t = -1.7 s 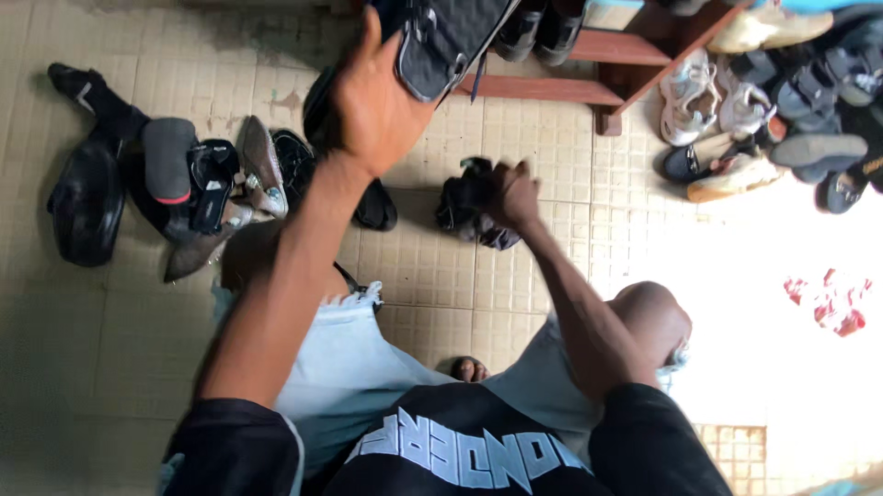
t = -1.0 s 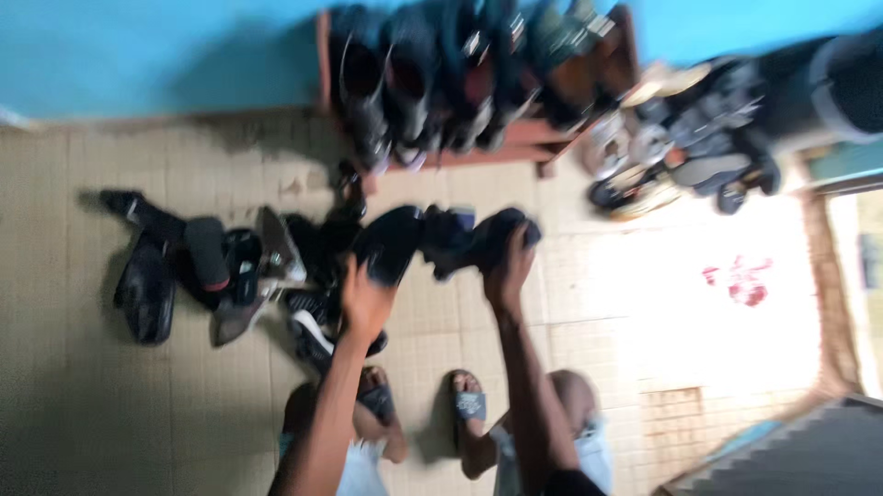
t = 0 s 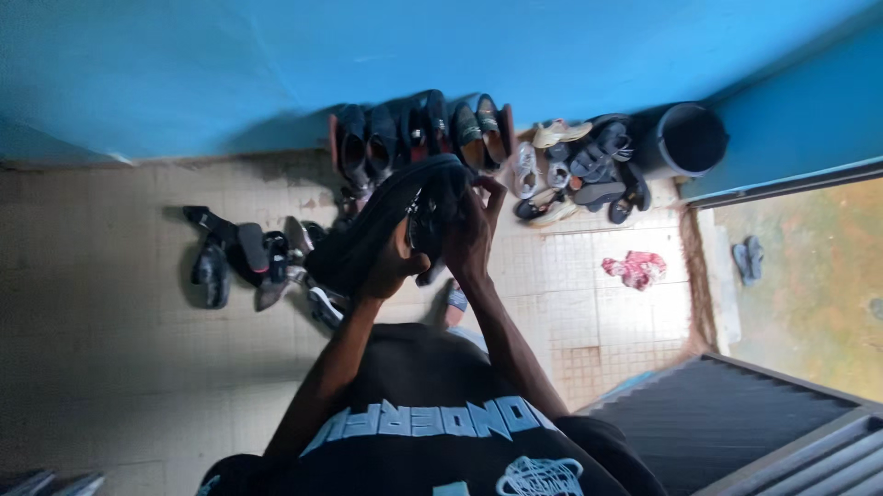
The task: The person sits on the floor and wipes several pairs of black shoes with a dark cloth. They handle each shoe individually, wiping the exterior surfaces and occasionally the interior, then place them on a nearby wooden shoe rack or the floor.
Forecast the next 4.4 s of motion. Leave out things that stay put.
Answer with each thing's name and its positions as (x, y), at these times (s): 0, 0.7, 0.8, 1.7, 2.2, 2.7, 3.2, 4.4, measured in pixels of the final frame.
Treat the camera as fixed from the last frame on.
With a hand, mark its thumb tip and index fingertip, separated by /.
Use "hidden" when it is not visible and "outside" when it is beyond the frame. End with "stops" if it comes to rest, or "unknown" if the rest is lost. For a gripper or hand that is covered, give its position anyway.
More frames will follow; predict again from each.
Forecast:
black patterned loafer: (386, 223) (363, 233) (365, 237) (392, 212) (395, 199) (369, 140) (344, 138) (342, 141)
dark cloth: (448, 227) (480, 233) (463, 244) (451, 209) (434, 221) (395, 243) (383, 255) (400, 273)
left hand: (426, 260)/(423, 197) (435, 268)/(374, 183) (437, 282)/(387, 191) (367, 247)/(403, 199) (332, 209)/(363, 161) (280, 166)/(354, 130) (272, 161)/(332, 123) (265, 157)/(322, 116)
right hand: (450, 199)/(449, 174) (408, 234)/(399, 214) (422, 221)/(413, 197) (447, 206)/(476, 179) (444, 177)/(470, 152) (403, 242)/(409, 204) (388, 267)/(387, 239) (420, 227)/(394, 225)

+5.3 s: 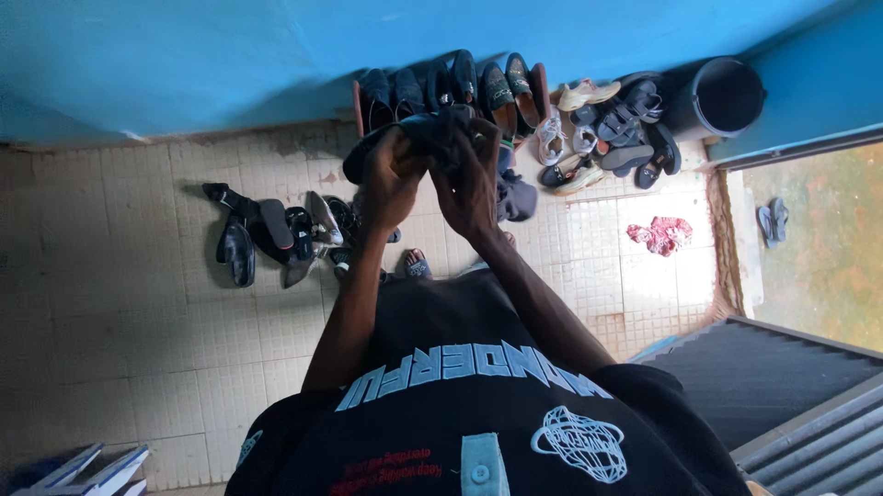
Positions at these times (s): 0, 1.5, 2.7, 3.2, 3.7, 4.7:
black patterned loafer: (403, 142) (397, 114) (409, 181) (452, 197) (480, 168) (485, 161)
dark cloth: (499, 179) (464, 197) (476, 221) (476, 247) (510, 196) (491, 207)
left hand: (431, 158)/(423, 129) (425, 203)/(429, 183) (405, 190)/(380, 177) (451, 212)/(439, 217) (477, 206)/(463, 204) (485, 179)/(473, 171)
right hand: (435, 161)/(448, 126) (441, 161)/(449, 160) (443, 223)/(439, 210) (471, 226)/(473, 222) (491, 197)/(498, 195) (492, 184)/(493, 182)

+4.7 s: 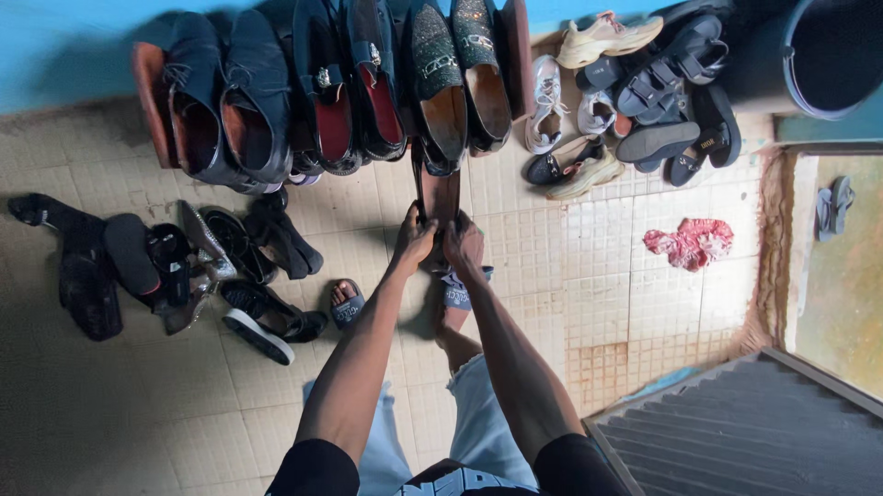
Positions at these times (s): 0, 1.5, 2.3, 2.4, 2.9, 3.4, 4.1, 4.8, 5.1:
black patterned loafer: (437, 186) (395, 159) (395, 159) (395, 159) (395, 159) (395, 159) (395, 159) hidden hidden
dark cloth: (450, 262) (363, 377) (201, 384) (190, 391) (150, 403) (244, 354) (282, 319) (267, 458) outside
black patterned loafer: (272, 311) (272, 311) (272, 311) (272, 311) (272, 311) (272, 311) (262, 320) (245, 358) (172, 352)
left hand: (438, 216)/(417, 192) (354, 356)/(344, 342) (195, 429)/(204, 405) (187, 414)/(208, 399) (137, 414)/(175, 400) (219, 391)/(232, 387) (278, 343)/(269, 338) (224, 434)/(200, 418) outside
right hand: (451, 220)/(454, 212) (339, 399)/(359, 351) (191, 415)/(213, 369) (163, 425)/(182, 369) (170, 438)/(195, 388) (270, 372)/(275, 345) (293, 319)/(295, 306) (264, 465)/(283, 405) outside

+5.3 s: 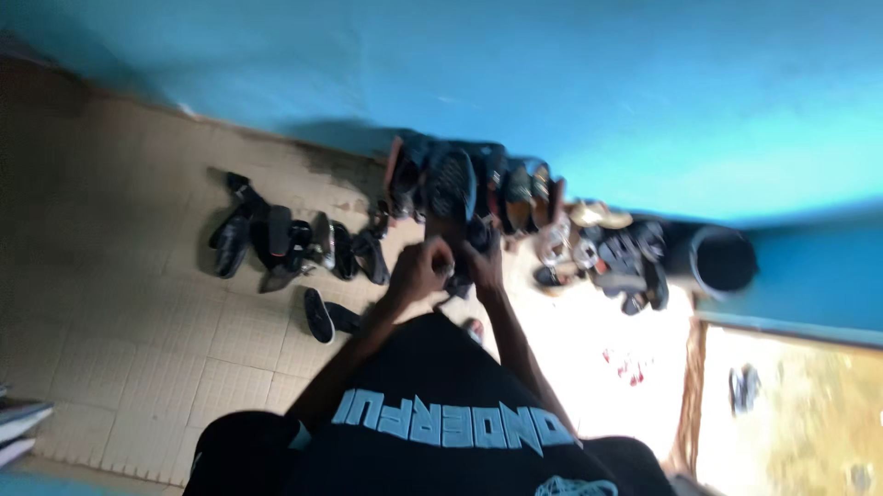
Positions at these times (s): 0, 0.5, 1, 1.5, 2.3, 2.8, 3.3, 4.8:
dark cloth: (472, 255) (528, 235) (526, 255) (531, 243) (568, 238) (542, 229) (532, 270) (530, 250)
black patterned loafer: (448, 204) (527, 163) (532, 164) (513, 156) (518, 172) (519, 196) (489, 211) (473, 209)
left hand: (452, 266)/(447, 255) (503, 198)/(497, 185) (541, 208)/(522, 202) (506, 186)/(509, 171) (459, 181)/(521, 167) (488, 208)/(531, 197) (452, 218)/(496, 216) (429, 190)/(480, 187)
right hand: (462, 244)/(476, 225) (510, 240)/(545, 214) (512, 234)/(547, 215) (510, 238)/(536, 215) (614, 212)/(614, 196) (538, 216)/(548, 199) (487, 235)/(495, 215) (512, 223)/(521, 210)

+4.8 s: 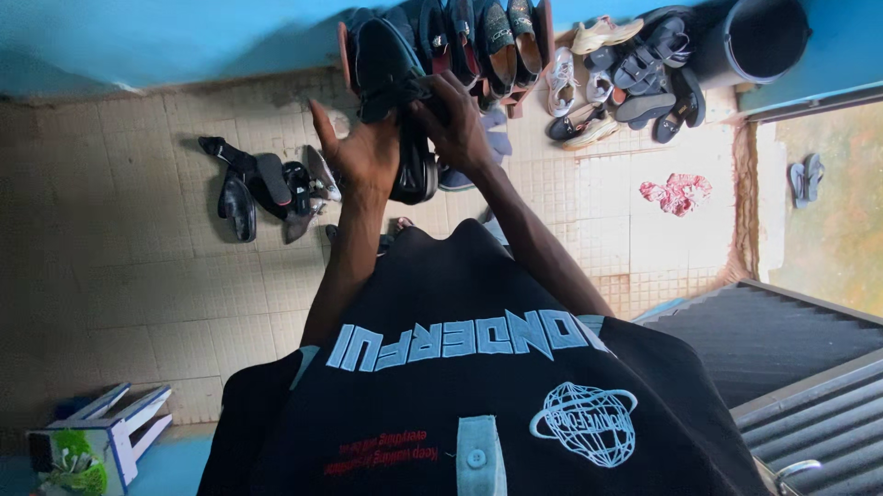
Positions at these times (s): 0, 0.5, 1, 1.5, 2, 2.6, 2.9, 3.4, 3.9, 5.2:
dark cloth: (448, 127) (414, 150) (452, 120) (427, 144) (463, 144) (449, 135) (432, 146) (493, 144) (479, 128) (428, 153)
black patterned loafer: (395, 99) (360, 78) (405, 95) (393, 103) (394, 144) (376, 162) (370, 157) (384, 150) (408, 151) (409, 94)
left hand: (311, 108)/(376, 74) (298, 84)/(338, 46) (328, 112)/(397, 80) (324, 120)/(383, 90) (447, 188)/(421, 121) (440, 216)/(415, 150) (446, 210)/(419, 149) (454, 212)/(422, 144) (446, 182)/(441, 133) (349, 106)/(404, 88)
right hand: (413, 104)/(419, 82) (408, 132)/(408, 112) (438, 87)/(446, 70) (419, 122)/(424, 109) (453, 111)/(455, 94) (406, 154)/(396, 137) (421, 127)/(418, 114) (413, 152)/(412, 133) (486, 95)/(488, 86) (420, 144)/(417, 122)

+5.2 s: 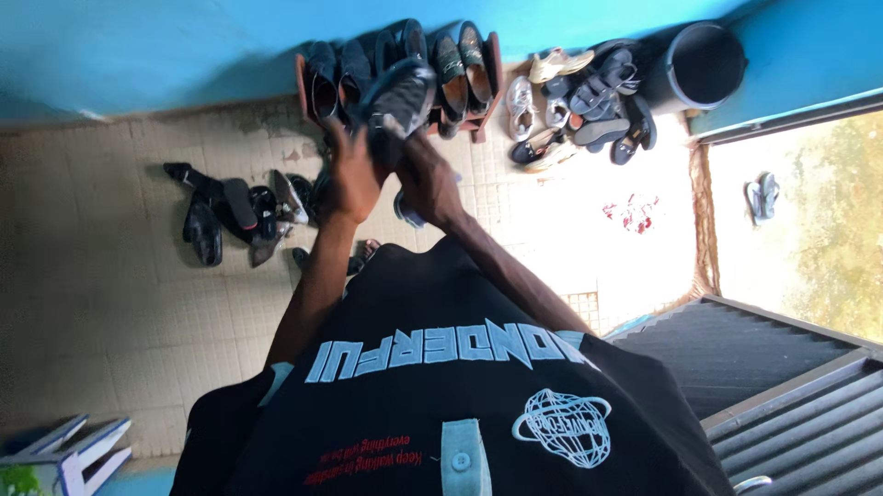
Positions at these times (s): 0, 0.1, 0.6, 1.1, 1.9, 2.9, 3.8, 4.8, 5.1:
dark cloth: (407, 172) (410, 180) (439, 174) (467, 115) (411, 179) (432, 168) (424, 165) (428, 147) (415, 156)
black patterned loafer: (389, 117) (406, 128) (404, 147) (397, 158) (354, 82) (392, 138) (384, 124) (398, 133) (385, 129)
left hand: (331, 126)/(385, 112) (356, 131)/(406, 122) (363, 140)/(395, 125) (398, 157)/(404, 139) (290, 97)/(305, 55) (423, 179)/(408, 130) (363, 128)/(375, 125) (383, 124)/(391, 121) (358, 121)/(374, 114)
right hand: (399, 163)/(397, 143) (403, 152)/(409, 129) (445, 126)/(457, 108) (461, 94)/(466, 85) (401, 159)/(417, 134) (434, 125)/(439, 117) (416, 140)/(425, 128) (416, 142)/(426, 120) (411, 146)/(421, 126)

